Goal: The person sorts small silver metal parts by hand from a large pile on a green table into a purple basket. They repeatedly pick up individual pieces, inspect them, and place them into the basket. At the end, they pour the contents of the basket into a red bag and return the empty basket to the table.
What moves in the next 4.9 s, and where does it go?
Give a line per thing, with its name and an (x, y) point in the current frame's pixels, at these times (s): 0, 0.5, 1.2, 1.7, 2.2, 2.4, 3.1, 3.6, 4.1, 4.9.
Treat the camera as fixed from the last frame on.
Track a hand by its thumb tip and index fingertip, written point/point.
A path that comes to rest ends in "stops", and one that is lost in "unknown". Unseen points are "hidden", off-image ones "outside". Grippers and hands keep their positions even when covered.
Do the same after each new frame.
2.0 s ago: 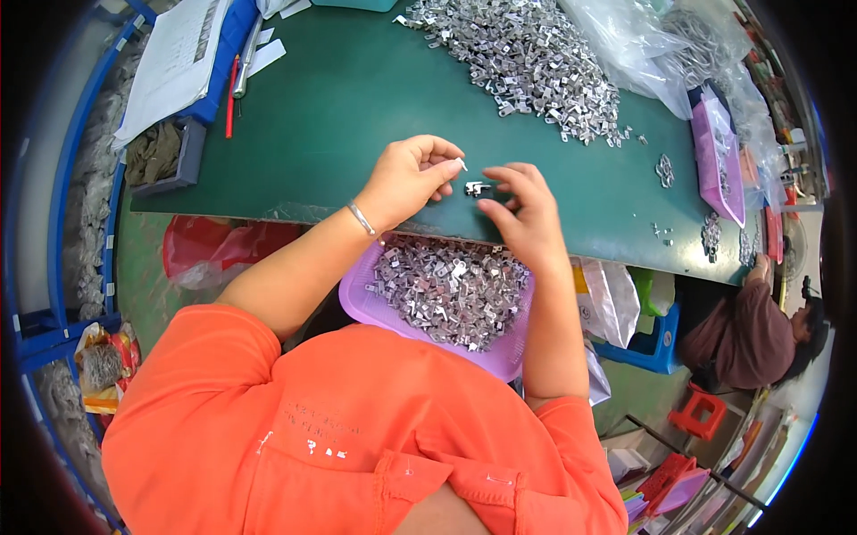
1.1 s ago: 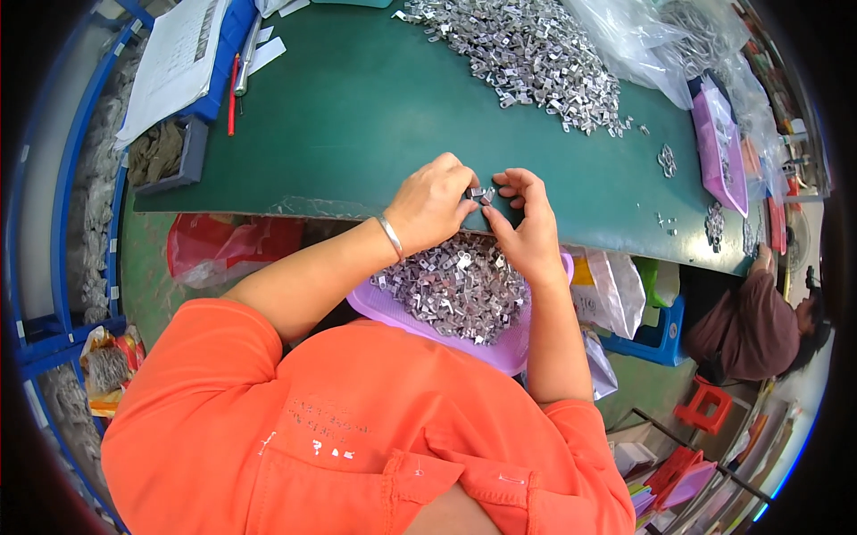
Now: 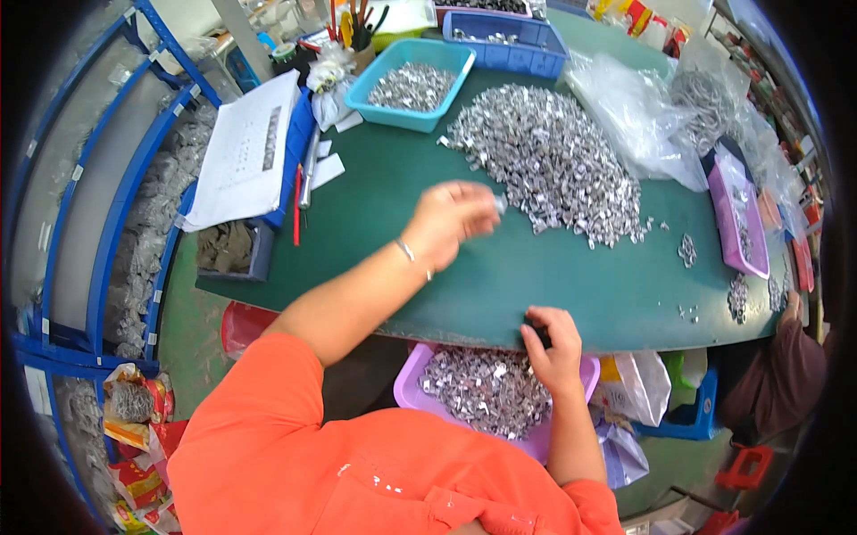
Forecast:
small silver metal bracket: hidden hidden hidden hidden (550, 292) (554, 286) (566, 305) (563, 305) (533, 335) hidden
left hand: (483, 195)/(486, 193) (510, 182)/(514, 166) (493, 299)/(505, 288) (514, 317)/(509, 304) (509, 317)/(508, 305) (510, 315)/(511, 305) (501, 354)/(506, 351) (515, 330)/(518, 315) (520, 332)/(525, 324) (503, 297)/(502, 292)
right hand: (525, 327)/(532, 313) (521, 224)/(520, 196) (584, 319)/(585, 311) (553, 318)/(558, 313) (554, 308)/(557, 302) (555, 294)/(560, 291) (565, 312)/(571, 310) (561, 312)/(568, 303) (534, 341)/(541, 328) (554, 309)/(549, 308)

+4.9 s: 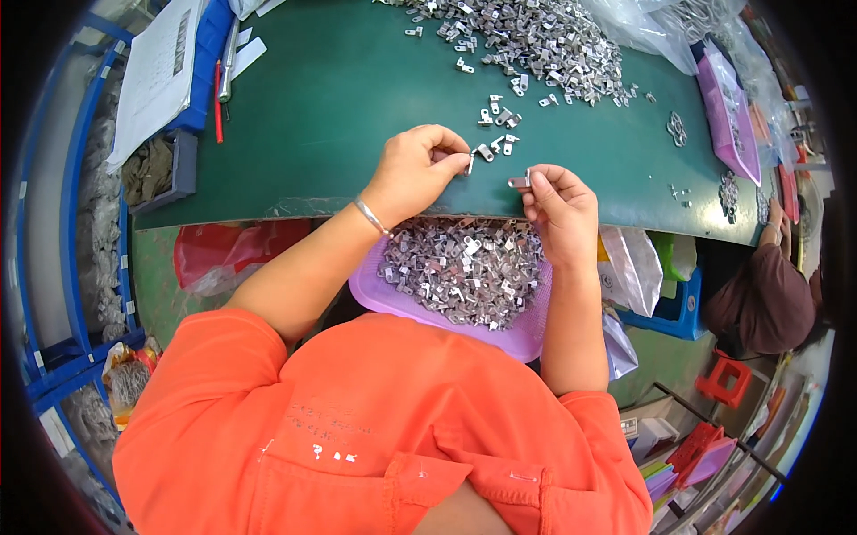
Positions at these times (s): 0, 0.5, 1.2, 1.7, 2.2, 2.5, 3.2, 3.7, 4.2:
small silver metal bracket: (470, 163) (478, 183) hidden hidden hidden hidden hidden hidden hidden
small silver metal bracket: hidden hidden (514, 152) (477, 222) hidden hidden hidden hidden hidden
small silver metal bracket: hidden hidden hidden hidden (465, 168) (475, 169) (476, 202) hidden hidden
left hand: (467, 159)/(466, 153) (462, 182)/(466, 168) (476, 165)/(474, 156) (459, 215)/(466, 200) (468, 179)/(478, 150) (470, 170)/(475, 162) (462, 194)/(475, 192) (440, 213)/(451, 199) (459, 127)/(491, 111)
right hand: (531, 173)/(525, 171) (507, 156)/(505, 136) (518, 155)/(525, 146) (505, 192)/(500, 179) (531, 177)/(528, 153) (504, 200)/(512, 187) (500, 184)/(500, 163) (512, 189)/(502, 175) (507, 150)/(492, 126)

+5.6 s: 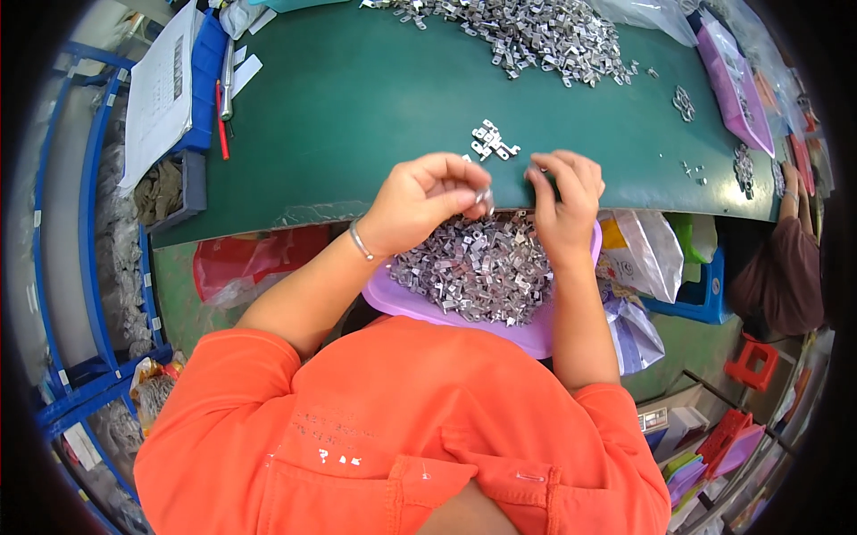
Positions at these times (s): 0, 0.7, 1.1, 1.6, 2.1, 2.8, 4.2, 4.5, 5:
purple plastic basket: (474, 274) (474, 274) (474, 274) (474, 274) (474, 274) (474, 274) (441, 260) (432, 252) (416, 244)
small silver metal bracket: hidden hidden hidden hidden (490, 137) (525, 146) hidden hidden hidden
left hand: (471, 198)/(482, 186) (459, 170)/(460, 159) (468, 186)/(478, 168) (468, 149)/(476, 147) (481, 138)/(486, 125) (468, 202)/(475, 205) (368, 303)/(357, 303) (370, 308)/(361, 311) (349, 276)/(341, 272)
right hand: (531, 176)/(534, 165) (518, 162)/(516, 145) (504, 177)/(514, 161) (503, 170)/(507, 164) (505, 143)/(505, 128) (531, 140)/(522, 139) (529, 219)/(504, 192) (496, 181)/(470, 189) (493, 210)/(469, 204)

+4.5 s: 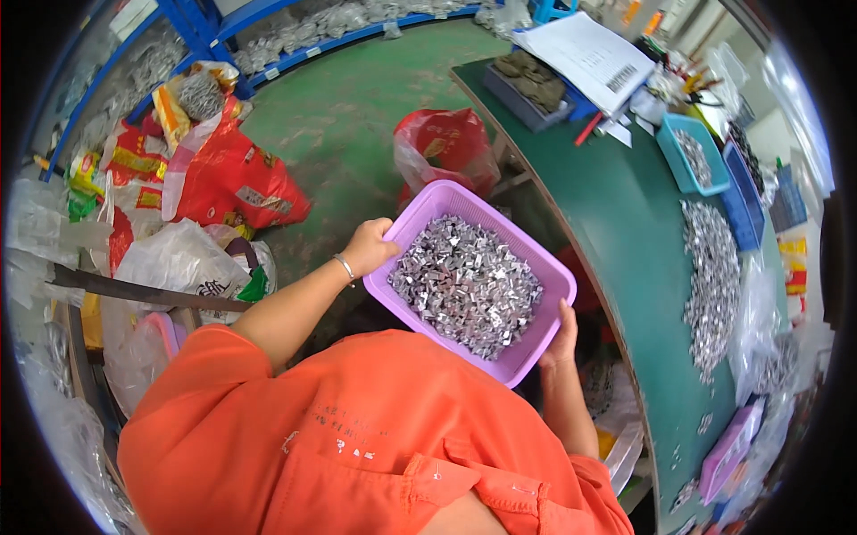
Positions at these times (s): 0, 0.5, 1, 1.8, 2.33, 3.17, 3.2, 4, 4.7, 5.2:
purple plastic basket: (470, 282) (468, 259) (464, 219) (458, 194) (455, 169) (470, 192) (474, 197) (540, 332) (378, 193) (287, 156)
red bag with clear lining: (445, 151) (445, 151) (445, 151) (432, 163) (436, 162) (434, 175) (438, 174) (406, 149) stops
red printed sack: hidden (493, 324) (493, 324) (493, 324) (493, 324) (493, 324) (493, 324) (493, 324) (492, 310) (495, 305)
left hand: (395, 248)/(387, 242) (417, 218)/(416, 210) (415, 179)/(407, 174) (421, 175)/(420, 168) (414, 159)/(411, 150) (419, 198)/(407, 183) (420, 200)/(407, 185) (481, 238)/(496, 262) (287, 174)/(314, 172) (214, 179)/(234, 168)
right hand: (560, 300)/(537, 288) (532, 315)/(521, 297) (518, 254)/(516, 242) (461, 185)/(483, 187) (452, 174)/(481, 150) (484, 185)/(517, 178) (489, 192)/(517, 189) (587, 405)/(577, 394) (511, 316)/(510, 325) (539, 309)/(551, 314)

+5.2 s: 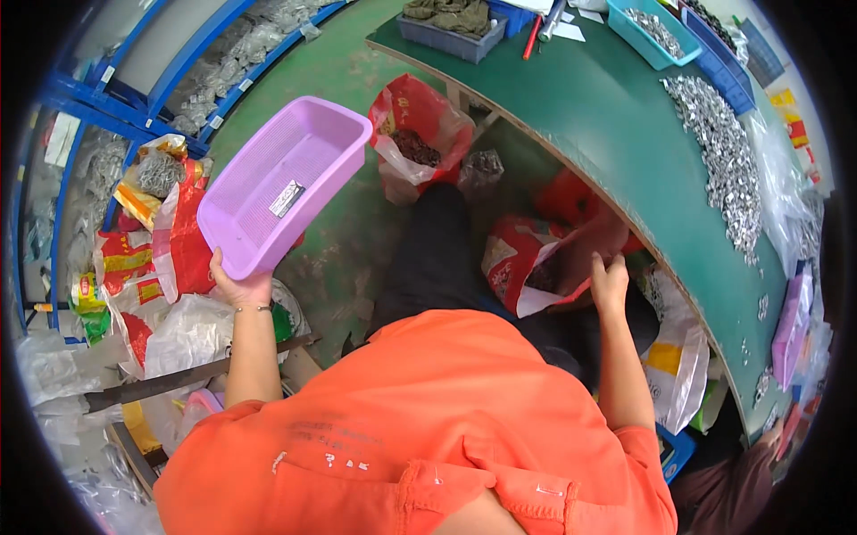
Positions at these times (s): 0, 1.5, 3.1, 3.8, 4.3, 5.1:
purple plastic basket: (284, 187) (567, 272) (555, 280) stops
left hand: (217, 246)/(233, 224) (489, 210)/(512, 172) unknown
right hand: (590, 254)/(601, 254) (631, 349)/(654, 318) unknown

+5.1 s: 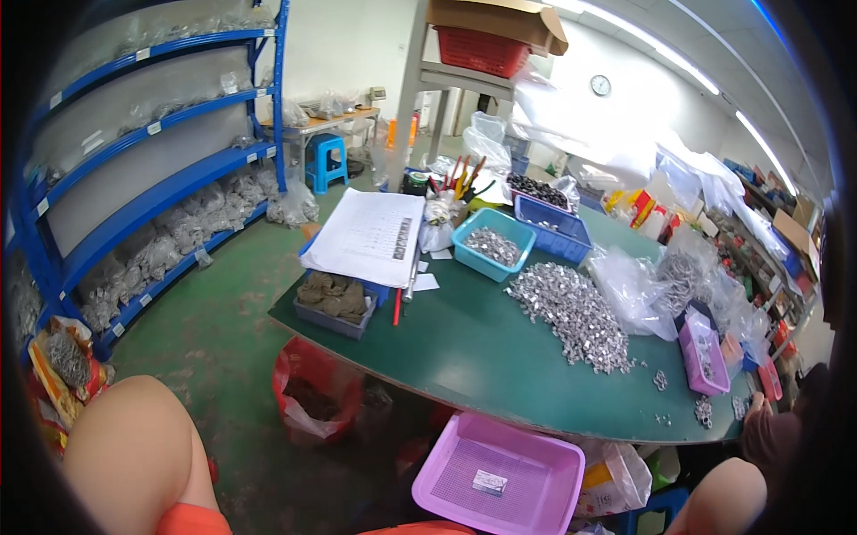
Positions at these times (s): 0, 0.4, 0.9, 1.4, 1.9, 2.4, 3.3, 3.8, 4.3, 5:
purple plastic basket: (498, 477) (498, 477) (498, 477) (494, 482) (494, 488) (483, 486) (492, 477) (504, 466) stops
pile of silver metal parts: (570, 314) (570, 314) (569, 318) (546, 324) (550, 328) (532, 334) (529, 345) (528, 353) stops
right hand: (756, 377)/(764, 326) (743, 430)/(753, 403) (615, 336)/(617, 335) (607, 322)/(603, 324) (596, 339)/(592, 335) (553, 351)/(547, 342) (631, 353)/(636, 350) (589, 302)/(589, 295) (569, 288)/(564, 285) (524, 332)/(518, 311)

